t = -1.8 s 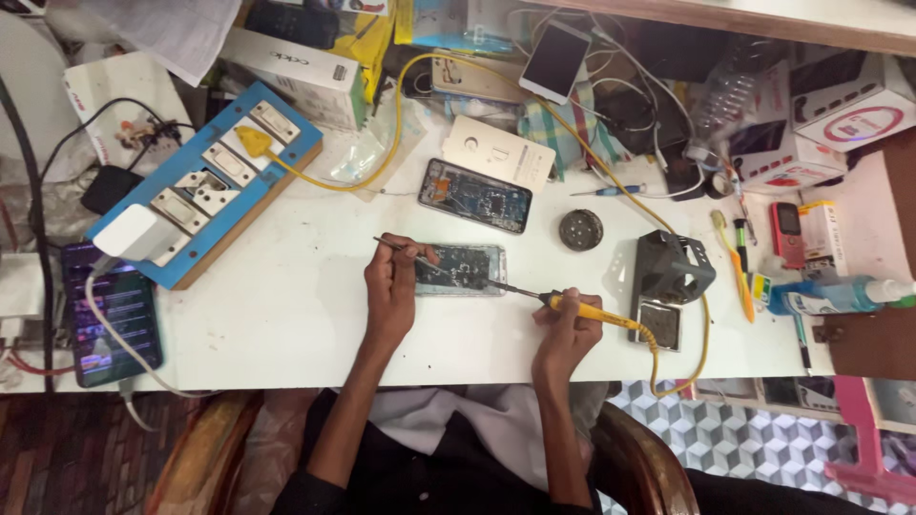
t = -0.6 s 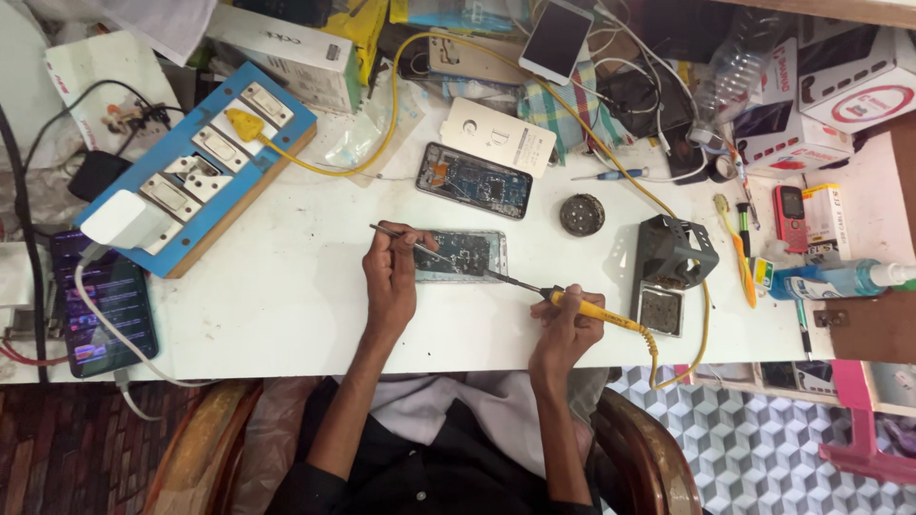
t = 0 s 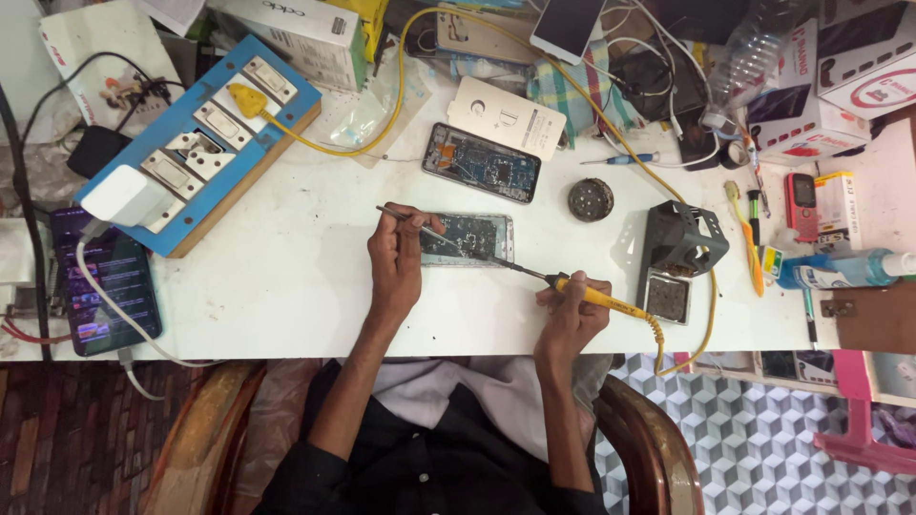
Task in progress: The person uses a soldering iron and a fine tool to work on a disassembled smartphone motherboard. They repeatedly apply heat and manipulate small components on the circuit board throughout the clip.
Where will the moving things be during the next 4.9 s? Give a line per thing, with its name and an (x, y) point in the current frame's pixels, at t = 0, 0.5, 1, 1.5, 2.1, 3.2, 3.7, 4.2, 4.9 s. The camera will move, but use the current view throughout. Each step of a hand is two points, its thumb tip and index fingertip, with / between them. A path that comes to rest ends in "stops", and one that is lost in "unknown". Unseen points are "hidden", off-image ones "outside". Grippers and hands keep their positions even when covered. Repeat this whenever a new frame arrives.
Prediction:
yellow soldering iron: (572, 288) (575, 288) (574, 290) (577, 291) stops
right hand: (582, 274)/(572, 286) (585, 274)/(573, 288) (586, 277)/(574, 290) (588, 278)/(576, 292) (589, 276)/(576, 289) (595, 276)/(581, 290) (603, 278)/(587, 290) (605, 282)/(589, 296) (597, 279)/(582, 293)

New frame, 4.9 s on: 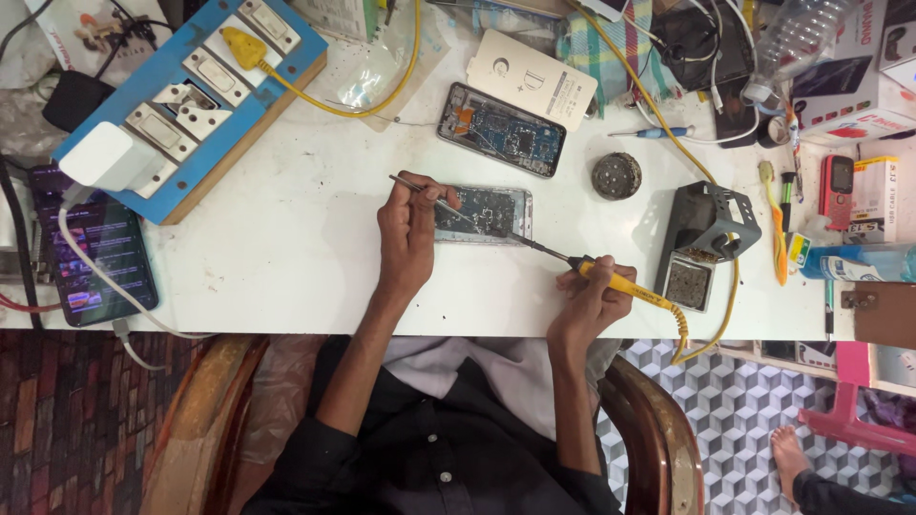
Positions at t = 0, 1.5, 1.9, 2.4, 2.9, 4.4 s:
yellow soldering iron: (595, 272) (594, 271) (594, 271) (595, 273) (592, 271) (555, 307)
right hand: (611, 258)/(594, 271) (607, 258)/(590, 272) (603, 255)/(585, 272) (608, 259)/(590, 273) (604, 256)/(589, 273) (550, 292)/(559, 298)

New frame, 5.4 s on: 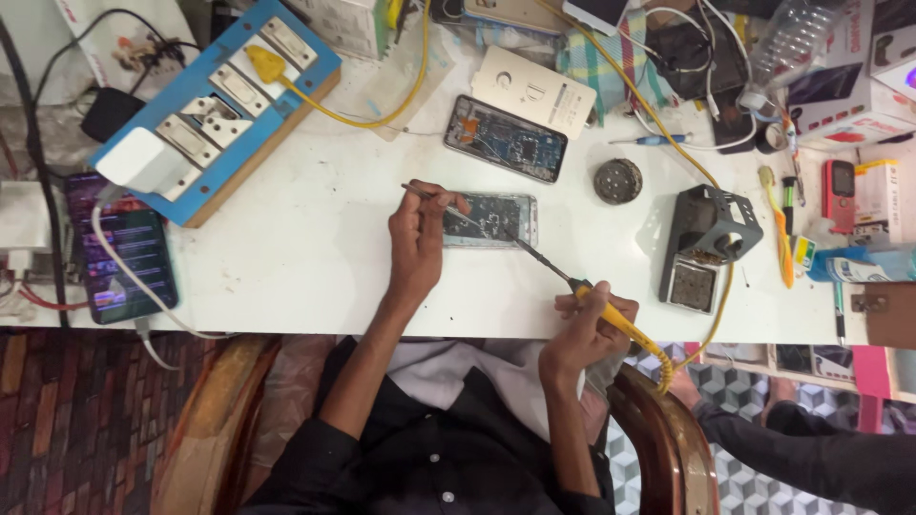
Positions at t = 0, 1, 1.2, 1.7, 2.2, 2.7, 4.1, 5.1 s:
yellow soldering iron: (593, 300) (608, 284) (609, 281) (610, 284) (621, 290) (615, 286) (612, 284) (609, 278)
thin metal tweezers: (441, 205) (438, 210) (437, 211) (441, 213) (439, 213) (435, 213) (437, 215) (223, 286)
left hand: (442, 193)/(449, 203) (436, 199)/(446, 210) (438, 201)/(445, 211) (441, 202)/(448, 212) (443, 204)/(451, 215) (441, 205)/(448, 214) (437, 203)/(446, 212) (390, 243)/(400, 244)
right hand: (606, 286)/(597, 295) (624, 268)/(608, 279) (631, 272)/(606, 275) (624, 280)/(609, 276) (640, 292)/(619, 283) (629, 281)/(615, 279) (625, 270)/(609, 282) (623, 264)/(606, 275)

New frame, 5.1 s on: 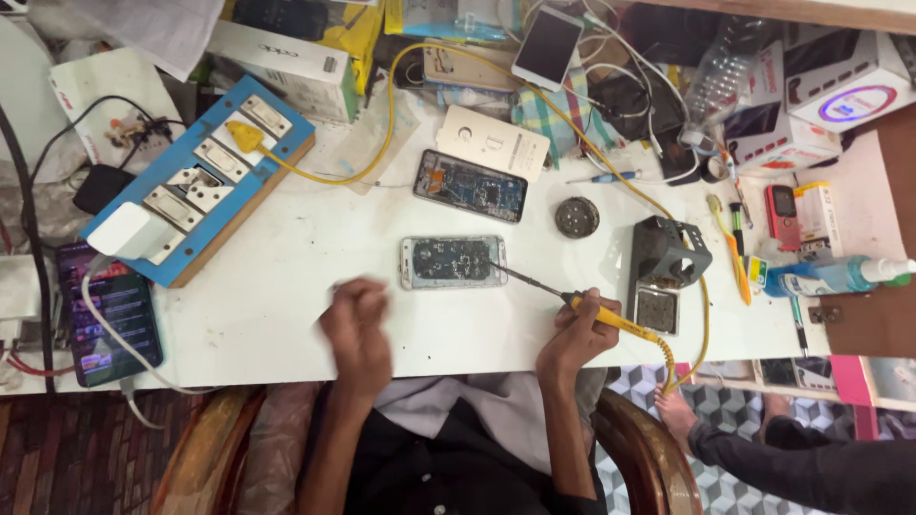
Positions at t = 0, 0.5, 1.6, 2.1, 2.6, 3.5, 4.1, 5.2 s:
thin metal tweezers: (209, 340) (74, 395) (75, 384) (82, 386) (107, 394) (399, 277) (411, 236) (419, 235)
left hand: (371, 288)/(380, 287) (93, 397)/(84, 373) (102, 390)/(91, 361) (108, 388)/(82, 349) (109, 374)/(143, 364) (390, 256)/(413, 254) (393, 215)/(415, 217) (411, 216)/(428, 216)
right hand: (596, 292)/(582, 303) (600, 292)/(587, 304) (599, 294)/(586, 306) (600, 296)/(588, 309) (601, 298)/(589, 307) (613, 303)/(599, 319) (604, 304)/(594, 317) (584, 293)/(574, 305)

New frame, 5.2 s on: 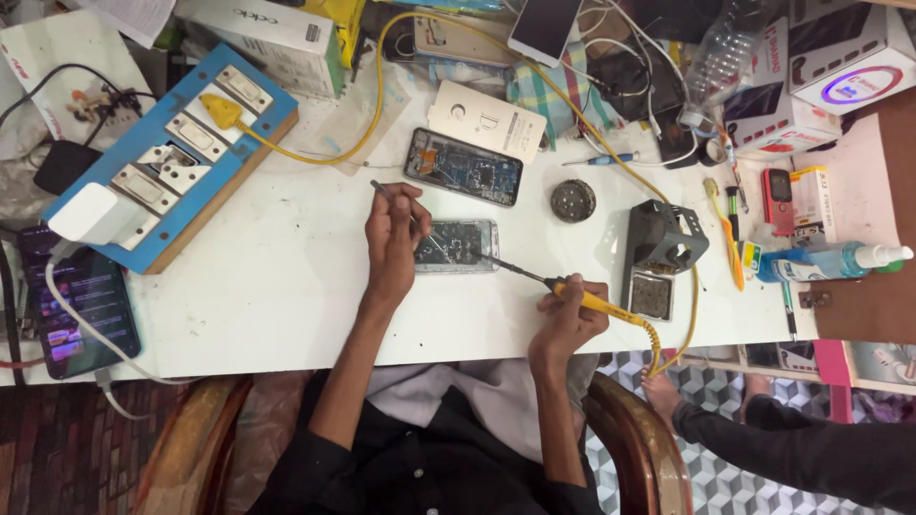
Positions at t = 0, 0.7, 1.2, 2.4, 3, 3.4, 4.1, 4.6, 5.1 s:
thin metal tweezers: (409, 217) (406, 231) (405, 236) (419, 241) (413, 239) (409, 240) (396, 233) (400, 235) (411, 227)
left hand: (401, 198)/(419, 198) (398, 218)/(415, 216) (399, 220)/(414, 216) (414, 229)/(429, 228) (411, 226)/(425, 227) (411, 231)/(426, 233) (394, 222)/(411, 222) (393, 222)/(415, 222) (404, 213)/(424, 213)
right hand: (577, 278)/(567, 289) (576, 280)/(567, 294) (574, 281)/(562, 295) (572, 278)/(562, 288) (566, 276)/(555, 290) (558, 278)/(549, 288) (574, 281)/(564, 292) stops

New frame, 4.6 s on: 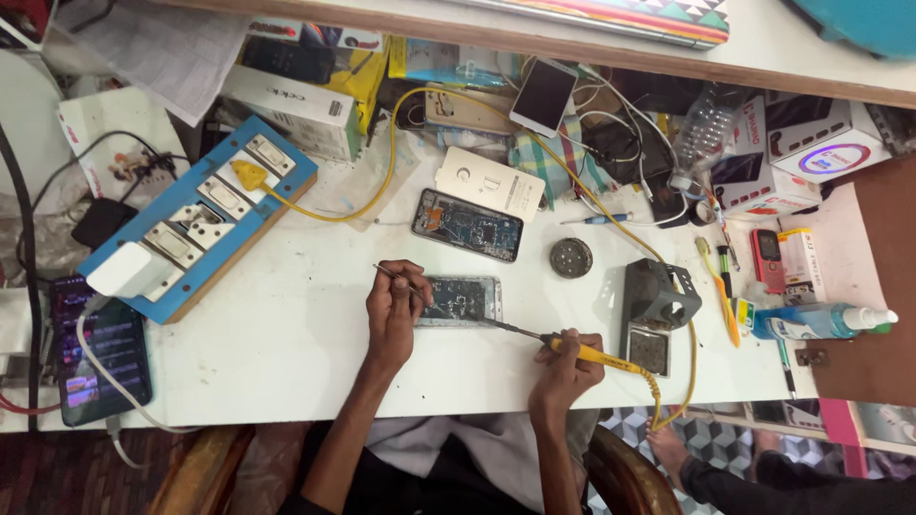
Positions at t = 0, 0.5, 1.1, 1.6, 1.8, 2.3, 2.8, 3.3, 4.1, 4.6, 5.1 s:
yellow soldering iron: (567, 348) (568, 345) (559, 347) (553, 340) (550, 339) (558, 339) (563, 339) (570, 341) (560, 340) (558, 340) (551, 343)
thin metal tweezers: (405, 285) (415, 277) (393, 281) (402, 270) (413, 277) (415, 286) (416, 288) (425, 291) (414, 286) stops
left hand: (398, 272)/(419, 272) (409, 263)/(428, 264) (394, 270)/(409, 271) (401, 262)/(416, 262) (412, 266)/(426, 266) (410, 274)/(423, 281) (418, 280)/(428, 287) (424, 279)/(434, 289) (415, 275)/(427, 286) stops
right hand: (573, 330)/(562, 343) (574, 329)/(563, 341) (567, 332)/(555, 341) (559, 324)/(548, 336) (558, 325)/(547, 337) (565, 327)/(549, 337) (571, 327)/(556, 337) (578, 326)/(561, 337) (568, 327)/(553, 339) (564, 327)/(551, 338) (556, 328)/(544, 341)

